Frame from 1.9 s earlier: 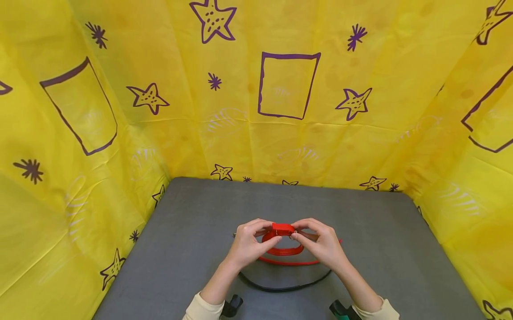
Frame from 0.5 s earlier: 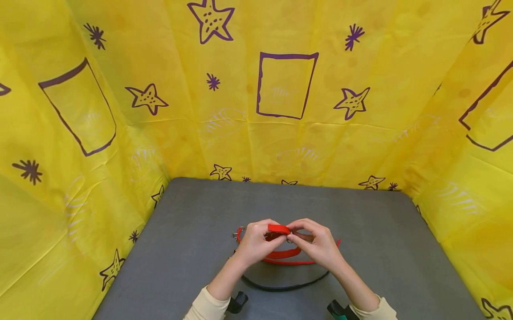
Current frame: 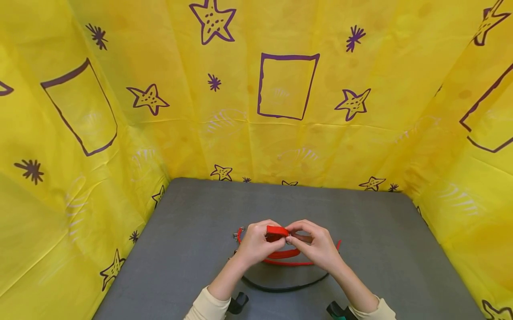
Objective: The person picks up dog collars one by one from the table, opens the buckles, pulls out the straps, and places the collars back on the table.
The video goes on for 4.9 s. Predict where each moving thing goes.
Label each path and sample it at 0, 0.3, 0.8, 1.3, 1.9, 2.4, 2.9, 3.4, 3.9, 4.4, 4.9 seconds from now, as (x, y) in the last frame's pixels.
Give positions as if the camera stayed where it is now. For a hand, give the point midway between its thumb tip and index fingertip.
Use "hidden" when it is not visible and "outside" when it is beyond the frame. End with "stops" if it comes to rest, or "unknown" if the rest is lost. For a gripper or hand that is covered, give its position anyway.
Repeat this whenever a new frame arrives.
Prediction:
left hand: (283, 239) (282, 239) (282, 238) (281, 237) (280, 236) (279, 235) (277, 234) (276, 235) (275, 234) stops

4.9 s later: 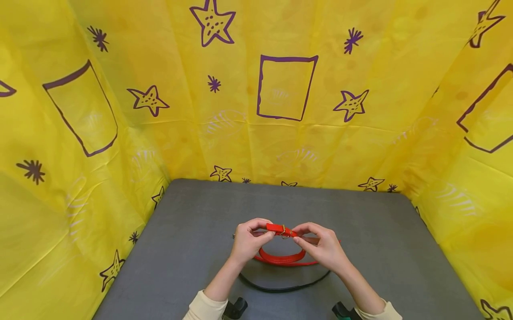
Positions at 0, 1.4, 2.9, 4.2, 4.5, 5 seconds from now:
red dog collar with gold buckle: (282, 259) (285, 261) (285, 264) (287, 272) (287, 274) (288, 258)
left hand: (272, 232) (282, 242) (278, 240) (261, 234) (252, 232) (244, 218)
right hand: (291, 239) (286, 242) (290, 241) (306, 238) (313, 236) (326, 225)

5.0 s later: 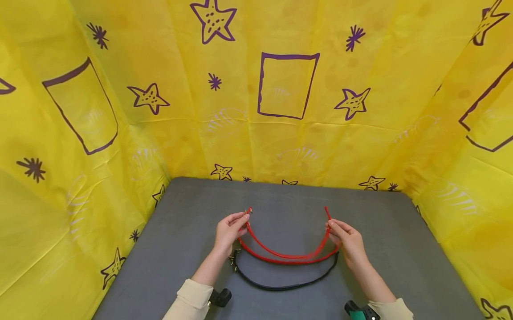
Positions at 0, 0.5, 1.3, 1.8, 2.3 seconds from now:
red dog collar with gold buckle: (289, 257) (289, 241) (291, 233) stops

